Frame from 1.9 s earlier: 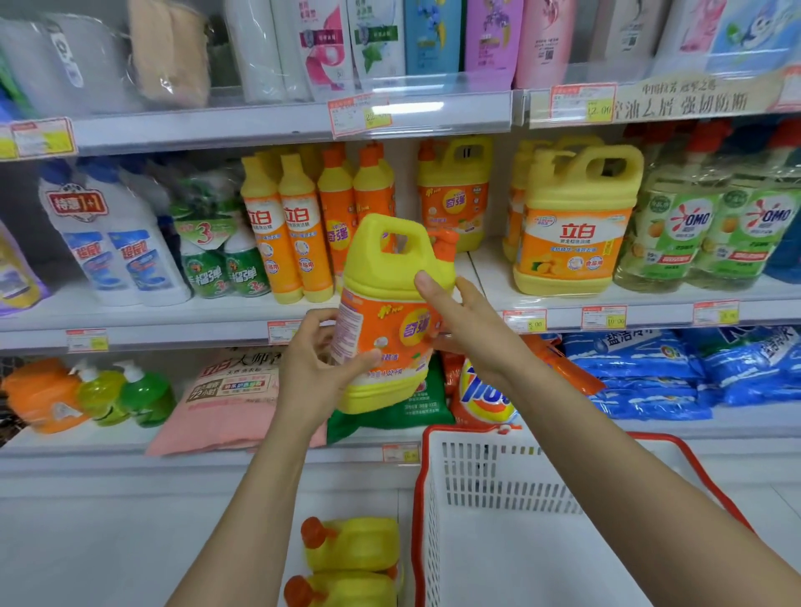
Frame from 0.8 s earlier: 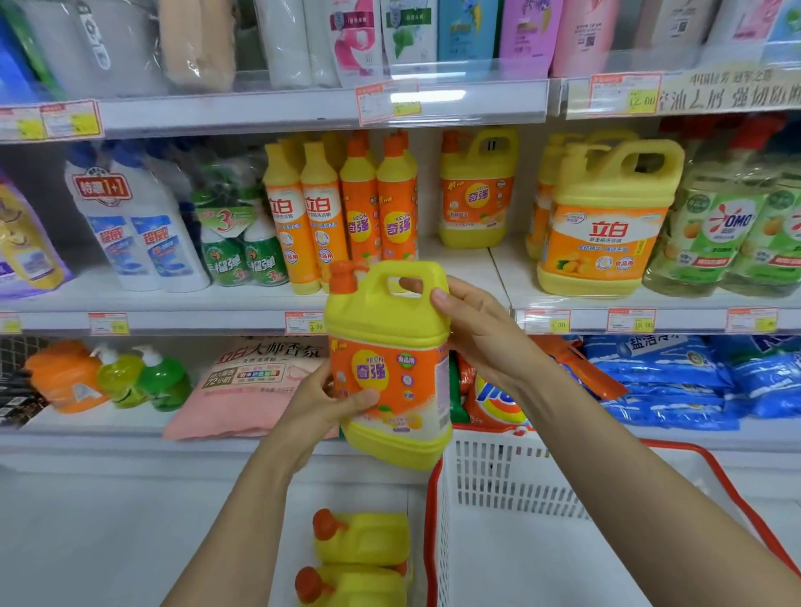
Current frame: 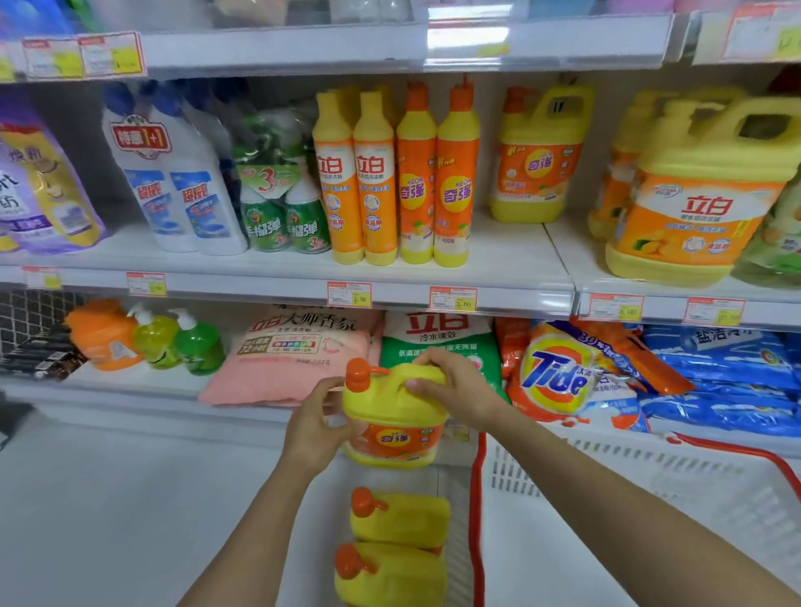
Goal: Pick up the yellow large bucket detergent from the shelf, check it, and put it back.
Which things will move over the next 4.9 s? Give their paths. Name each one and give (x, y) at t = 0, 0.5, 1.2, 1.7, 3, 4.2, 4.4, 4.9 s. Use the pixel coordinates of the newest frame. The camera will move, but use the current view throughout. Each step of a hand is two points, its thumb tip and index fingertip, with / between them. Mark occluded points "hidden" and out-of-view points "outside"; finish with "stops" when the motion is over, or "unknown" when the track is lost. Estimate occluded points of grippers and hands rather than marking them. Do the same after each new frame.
yellow Keon detergent jug with red pump: (394, 415) (397, 472) (405, 467) stops
yellow Keon detergent jug with red pump: (539, 155) (539, 155) (539, 155) (538, 155) (546, 188) (528, 236) (513, 242) (514, 274)
left hand: (367, 429)/(352, 387) (362, 443)/(368, 445) (456, 283)/(463, 270) (485, 274)/(487, 265) (460, 261)/(466, 242) (519, 278)/(472, 249) (572, 275)/(466, 237) (513, 289)/(491, 280)
right hand: (406, 380)/(412, 372) (403, 460)/(407, 446) (505, 265)/(496, 259) (535, 192)/(576, 185) (549, 179)/(545, 199) (539, 290)/(572, 228) (530, 297)/(548, 239) (535, 317)/(542, 251)

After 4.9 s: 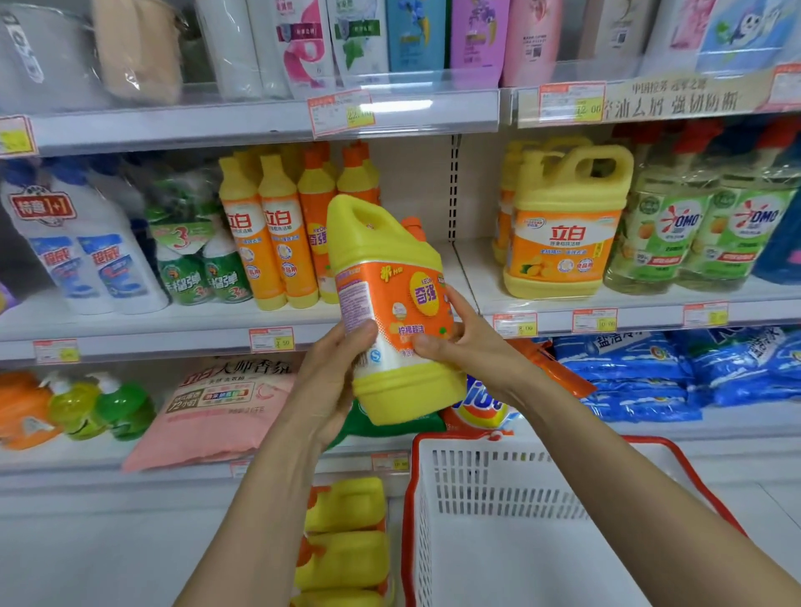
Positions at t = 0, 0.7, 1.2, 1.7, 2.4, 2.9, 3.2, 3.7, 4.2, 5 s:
yellow Keon detergent jug with red pump: (394, 310) (383, 299) (426, 310) (396, 330) (329, 376) (411, 246) (437, 211) (434, 209) (427, 201) (386, 212)
left hand: (389, 325)/(385, 315) (386, 334)/(337, 296) (402, 316)/(403, 292) (354, 343)/(359, 346) (318, 405)/(302, 368) (384, 271)/(367, 248) (396, 297)/(379, 252) (398, 312)/(397, 293) (395, 318)/(395, 304) (306, 505)/(305, 479)
right hand: (410, 347)/(423, 287) (400, 311)/(408, 296) (444, 288)/(422, 297) (448, 289)/(425, 320) (371, 334)/(375, 310) (431, 278)/(448, 253) (447, 235)/(474, 219) (439, 225)/(470, 208) (441, 225)/(463, 204) (352, 489)/(363, 469)

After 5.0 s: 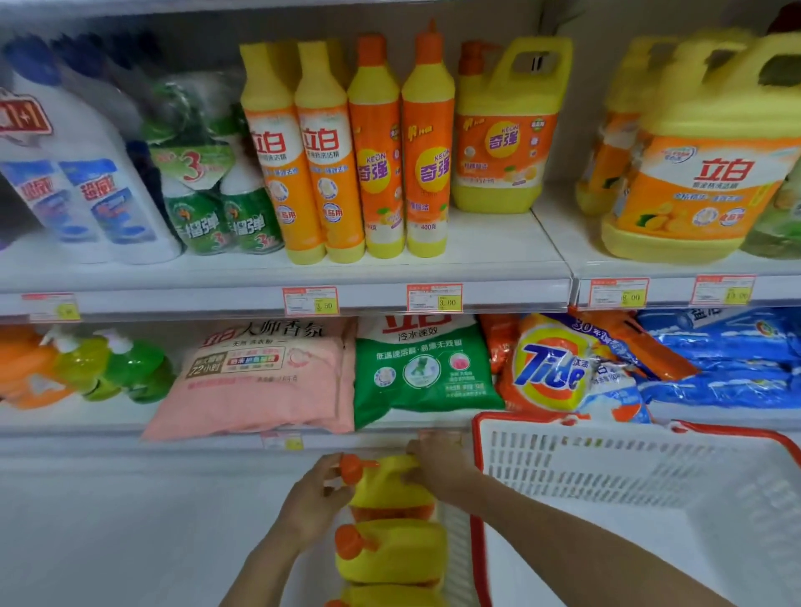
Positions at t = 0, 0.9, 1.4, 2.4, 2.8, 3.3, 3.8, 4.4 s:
yellow Keon detergent jug with red pump: (390, 487) (488, 214) (509, 173) (535, 141) stops
yellow Keon detergent jug with red pump: (392, 552) (392, 552) (392, 552) (392, 552) (393, 543) (390, 513) (416, 400) (593, 171)
yellow Keon detergent jug with red pump: (388, 597) (388, 597) (388, 597) (388, 597) outside outside (322, 488) (427, 272)
left hand: (352, 490)/(348, 459) (535, 219)/(463, 176) (554, 166)/(509, 140) (351, 486)/(345, 470) outside/(358, 583) outside/(353, 579) (285, 459)/(271, 433) (374, 154)/(360, 148)
right hand: (403, 473)/(411, 449) (649, 175)/(682, 134) (611, 218)/(680, 139) (405, 514)/(397, 481) (402, 537)/(413, 520) (392, 493)/(404, 472) (431, 347)/(440, 336) (652, 80)/(660, 79)

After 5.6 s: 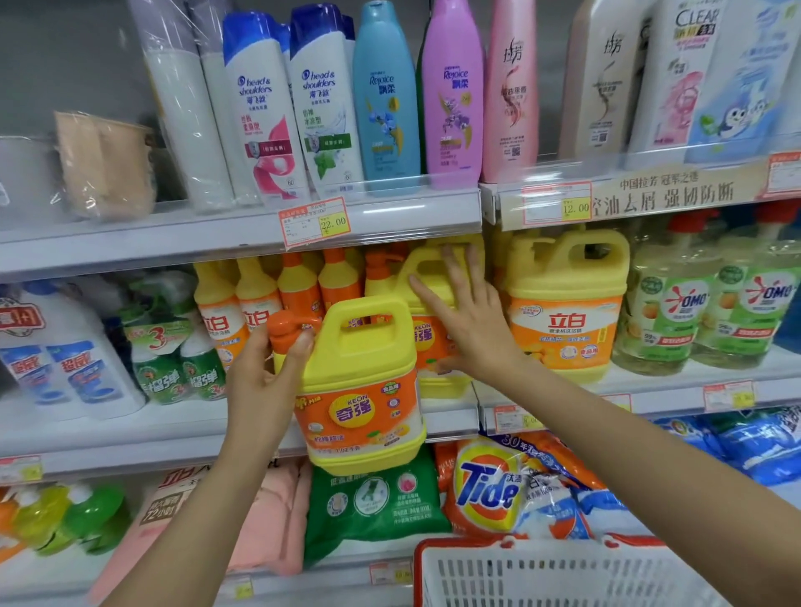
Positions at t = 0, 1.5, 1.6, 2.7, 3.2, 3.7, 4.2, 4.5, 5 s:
yellow Keon detergent jug with red pump: (432, 319) (441, 244) (441, 244) (441, 244) (441, 244) hidden hidden hidden hidden
yellow Keon detergent jug with red pump: (354, 387) (424, 323) stops
yellow Liby detergent jug with yellow pump: (564, 307) (564, 307) (564, 307) (547, 313) (569, 316) (556, 404) (638, 432) (651, 442) (639, 387)
left hand: (306, 332)/(308, 326) (425, 328)/(371, 269) (422, 322)/(369, 277) (477, 384)/(459, 326) (533, 371)/(491, 319) (570, 410)/(513, 387) (684, 444)/(641, 445) (699, 440)/(640, 445) (696, 477)/(629, 413)
right hand: (430, 370)/(417, 273) (448, 332)/(480, 277) (444, 332)/(479, 277) (561, 338)/(611, 281) (573, 341)/(625, 299) (617, 455)/(637, 369) (774, 427)/(718, 390) (782, 420)/(729, 413) (776, 437)/(728, 381)

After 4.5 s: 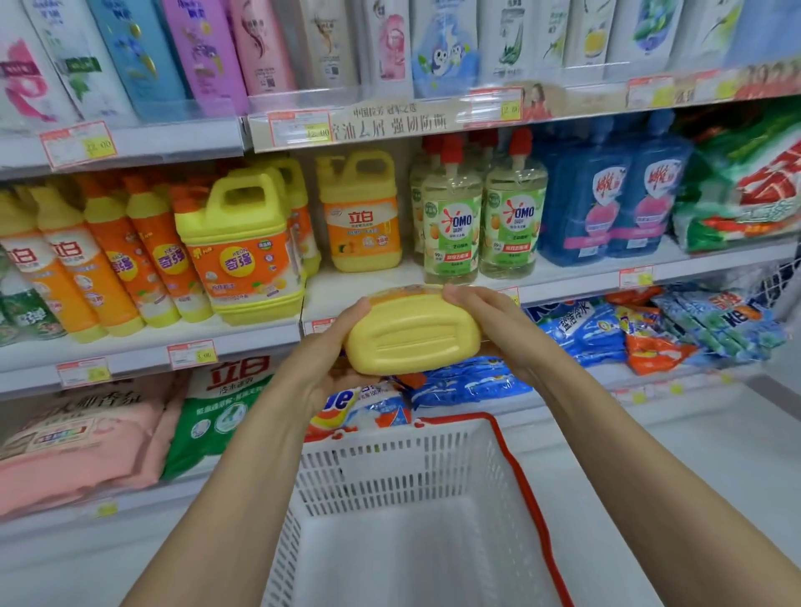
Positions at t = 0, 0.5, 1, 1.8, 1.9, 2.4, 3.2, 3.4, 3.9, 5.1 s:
yellow Liby detergent jug with yellow pump: (412, 330) (395, 287) (388, 293) (412, 290) (416, 306) (419, 333) (395, 315) (380, 301) (398, 302) (451, 329)
left hand: (372, 301)/(373, 323) (361, 324)/(350, 294) (364, 304)/(334, 274) (396, 351)/(372, 275) (393, 356)/(374, 282) (377, 356)/(354, 308) (338, 312)/(336, 328) (335, 306)/(328, 320) (388, 355)/(347, 268) (429, 385)/(404, 324)
right hand: (443, 287)/(440, 295) (427, 296)/(439, 270) (419, 278)/(414, 285) (453, 269)/(486, 246) (469, 279)/(497, 233) (453, 268)/(481, 268) (445, 311)/(445, 269) (443, 309)/(445, 266) (459, 238)/(432, 275) (474, 295)/(484, 266)

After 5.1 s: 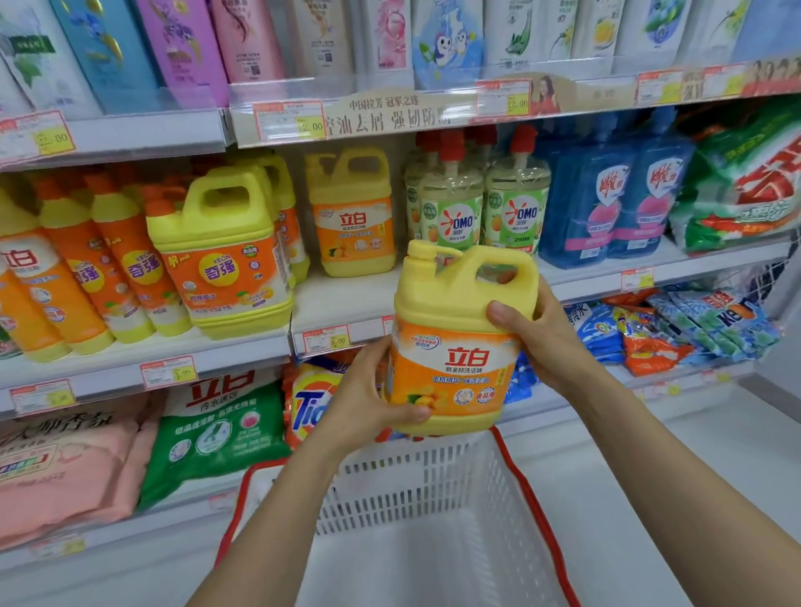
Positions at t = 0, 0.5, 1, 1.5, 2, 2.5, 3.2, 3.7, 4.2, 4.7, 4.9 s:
yellow Liby detergent jug with yellow pump: (459, 340) (599, 419) (579, 492) (573, 506) stops
yellow Liby detergent jug with yellow pump: (352, 213) (352, 213) (352, 213) (352, 213) (352, 213) (345, 218) (351, 226) (376, 292) (413, 309) (402, 313) (415, 313)
left hand: (440, 405)/(408, 336) (621, 447)/(569, 399) (582, 484)/(560, 450) (546, 427)/(544, 411) (345, 310)/(344, 289) (331, 335)/(333, 306) (321, 319)/(306, 287) (346, 321)/(320, 288) (361, 266)/(356, 291) (363, 307)/(343, 293) (361, 319)/(348, 288)
right hand: (488, 306)/(494, 273) (627, 359)/(631, 359) (589, 459)/(602, 453) (578, 477)/(588, 470) (375, 247)/(383, 227) (342, 233)/(386, 228) (354, 218)/(375, 226) (412, 266)/(442, 261) (433, 296)/(446, 265) (457, 305)/(466, 277) (502, 256)/(499, 261)

